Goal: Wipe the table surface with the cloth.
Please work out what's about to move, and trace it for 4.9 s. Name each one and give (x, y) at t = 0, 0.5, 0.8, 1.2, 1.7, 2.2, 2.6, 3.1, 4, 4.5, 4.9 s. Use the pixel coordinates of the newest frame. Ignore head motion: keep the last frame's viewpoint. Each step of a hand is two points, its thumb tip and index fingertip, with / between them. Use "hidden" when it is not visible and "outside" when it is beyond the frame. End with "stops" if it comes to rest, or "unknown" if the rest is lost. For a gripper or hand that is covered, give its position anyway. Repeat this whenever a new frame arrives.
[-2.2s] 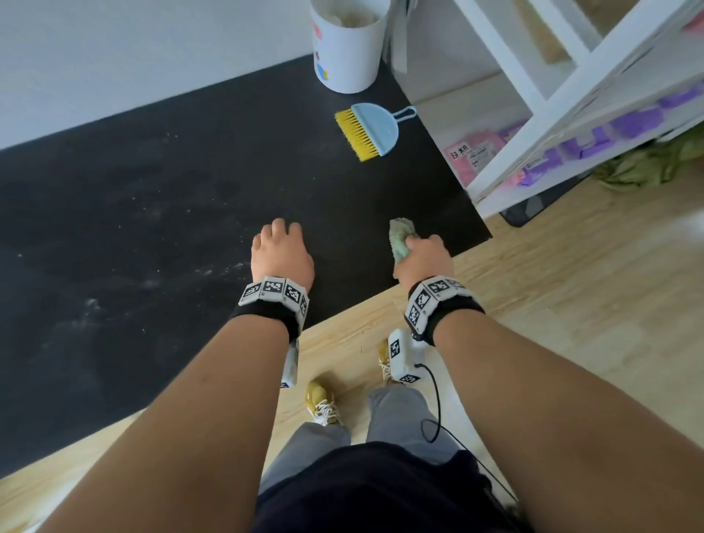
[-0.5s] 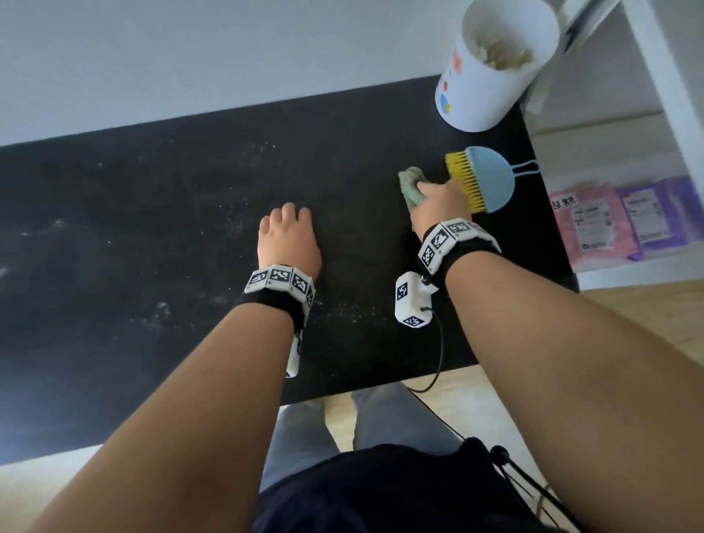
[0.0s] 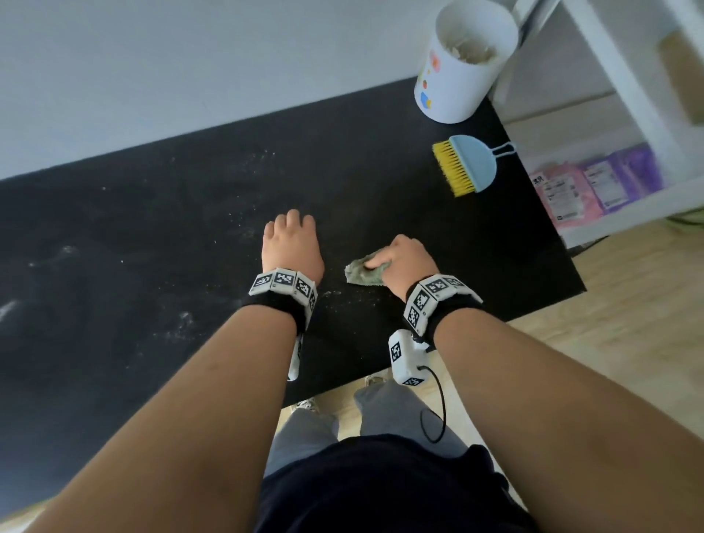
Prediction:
green cloth: (364, 271) (399, 271) (361, 284) (362, 281) (359, 230) (288, 229) (338, 174) (371, 139) (289, 119) (232, 188) (249, 263)
left hand: (305, 245)/(307, 223) (295, 278)/(300, 253) (279, 281)/(282, 255) (249, 282)/(255, 253) (219, 268)/(225, 244) (222, 236)/(227, 216) (234, 210)/(235, 190) (244, 196)/(245, 178) (193, 206)/(191, 187) (186, 226)/(184, 206) (175, 266)/(175, 239)
right hand: (374, 266)/(373, 261) (410, 285)/(408, 266) (376, 293)/(372, 274) (363, 301)/(373, 290) (362, 247)/(370, 230) (293, 225)/(292, 223) (339, 187)/(342, 183) (374, 150)/(382, 144) (299, 142)/(296, 121) (250, 184)/(226, 182) (263, 251)/(248, 257)

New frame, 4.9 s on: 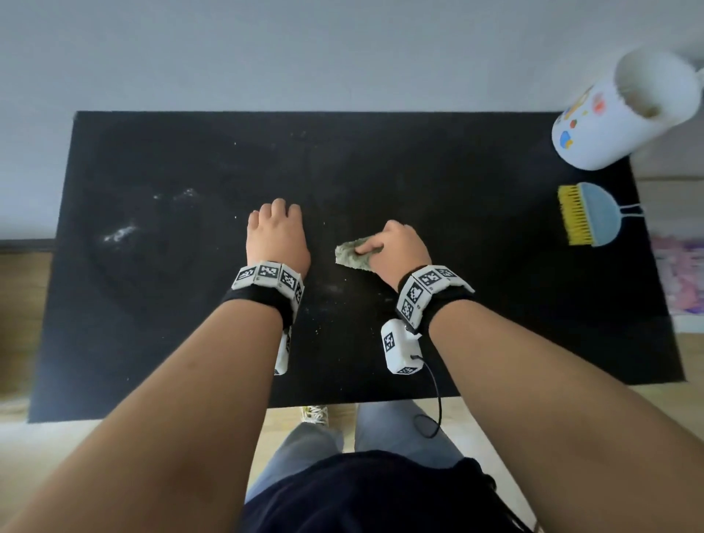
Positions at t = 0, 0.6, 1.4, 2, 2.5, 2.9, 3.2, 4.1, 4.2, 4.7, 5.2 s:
green cloth: (354, 255) (373, 250) (402, 305) (455, 338) (458, 359) (361, 364) (271, 351) (308, 261) (348, 249) (279, 240) (289, 200)
left hand: (288, 237)/(293, 212) (290, 264)/(298, 244) (299, 320)/(309, 293) (317, 364)/(324, 326) (299, 369)/(312, 332) (247, 358)/(262, 325) (195, 337)/(209, 308) (204, 278)/(217, 255) (209, 270)/(222, 249) (211, 240)/(224, 219) (214, 223)/(220, 203)
right hand: (371, 247)/(355, 248) (398, 256)/(379, 245) (407, 308)/(408, 303) (462, 365)/(457, 339) (463, 381)/(470, 357) (362, 382)/(364, 366) (278, 359)/(278, 343) (313, 274)/(311, 262) (347, 264)/(352, 253) (292, 236)/(289, 234) (287, 199)/(289, 211)

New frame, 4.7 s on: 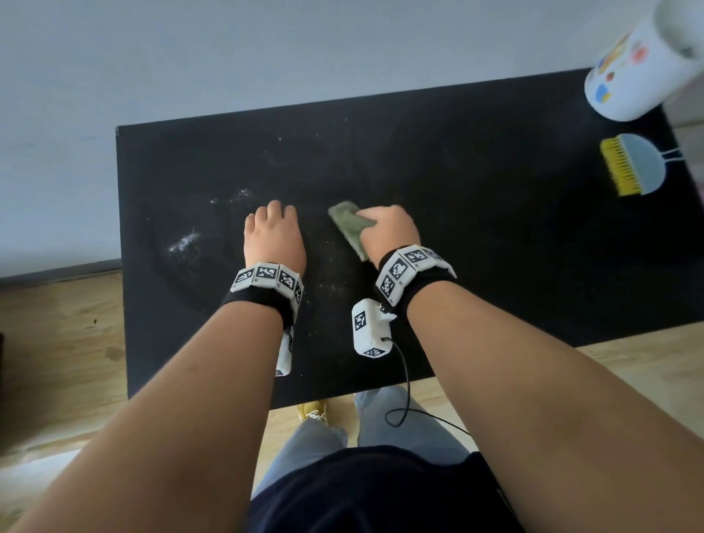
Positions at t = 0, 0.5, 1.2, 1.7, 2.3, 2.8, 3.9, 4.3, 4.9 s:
green cloth: (350, 224) (353, 184) (344, 145) (371, 99) (272, 139) (290, 211) (305, 279) (363, 279) (312, 339)
left hand: (282, 234)/(288, 212) (282, 217)/(282, 197) (287, 179)/(289, 159) (265, 166)/(265, 146) (229, 184)/(226, 168) (239, 222)/(235, 203) (240, 297)/(241, 273) (234, 327)/(238, 299) (228, 339)/(236, 310)
right hand: (365, 218)/(357, 218) (351, 184)/(354, 195) (339, 133)/(344, 142) (368, 116)/(374, 111) (260, 141)/(280, 137) (297, 213)/(296, 204) (301, 277)/(326, 271) (359, 302)/(363, 282) (323, 353)/(320, 332)

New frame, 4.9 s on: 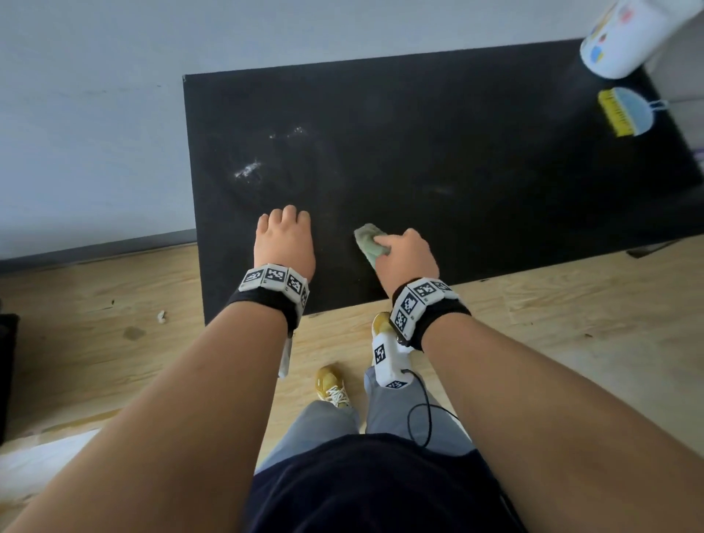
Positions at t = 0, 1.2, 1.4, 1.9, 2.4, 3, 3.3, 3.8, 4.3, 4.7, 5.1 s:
green cloth: (371, 243) (444, 177) (392, 163) (333, 129) (296, 124) (269, 126) (287, 70) (234, 73) (219, 161) (262, 207) (256, 123)
left hand: (298, 240)/(303, 218) (324, 203)/(329, 186) (302, 194)/(305, 177) (261, 179)/(259, 156) (242, 169)/(241, 153) (219, 162)/(220, 145) (202, 147)/(205, 134) (174, 153)/(180, 141) (174, 170)/(175, 158) (196, 186)/(195, 170) (204, 205)/(200, 189)
right hand: (382, 252)/(376, 238) (440, 197)/(447, 195) (392, 181)/(393, 179) (344, 121)/(345, 139) (291, 109)/(311, 128) (266, 113)/(285, 125) (290, 72)/(296, 82) (222, 74)/(234, 82) (221, 155)/(222, 155) (262, 191)/(265, 200) (268, 130)/(260, 127)

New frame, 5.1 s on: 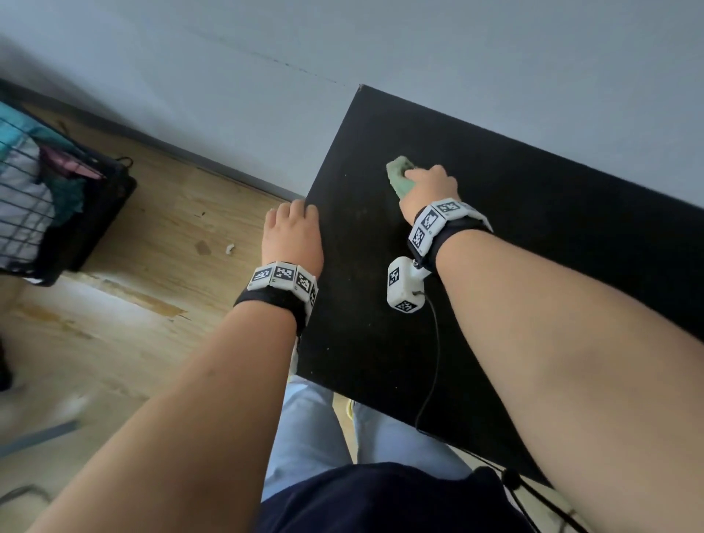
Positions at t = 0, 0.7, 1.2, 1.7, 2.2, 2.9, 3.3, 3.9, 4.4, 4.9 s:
green cloth: (400, 176) (343, 162) (341, 240) (358, 312) (406, 301) (472, 382) (389, 381) (368, 358) (278, 327) (329, 283)
left hand: (305, 233)/(311, 212) (292, 221)/(298, 198) (289, 246)/(293, 221) (306, 267)/(316, 245) (307, 300)/(322, 275) (316, 333)/(338, 304) (306, 356)/(325, 323) (252, 346)/(271, 316) (200, 313)/(225, 285) (199, 301)/(224, 276)
right hand: (408, 191)/(403, 179) (360, 171)/(349, 155) (348, 230)/(359, 219) (369, 309)/(362, 302) (415, 325)/(409, 297) (456, 407)/(471, 388) (403, 390)/(395, 390) (364, 382)/(373, 379) (290, 336)/(280, 352) (320, 311)/(340, 289)

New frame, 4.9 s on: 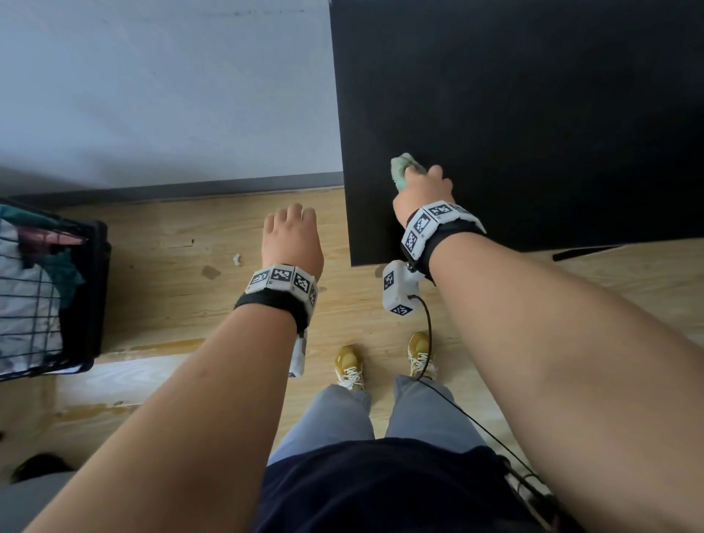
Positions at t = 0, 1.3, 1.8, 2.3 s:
green cloth: (403, 170) (624, 239) outside outside
left hand: (303, 237)/(310, 208) (522, 208)/(533, 182) outside outside
right hand: (409, 195)/(412, 174) (614, 212)/(605, 248) outside outside

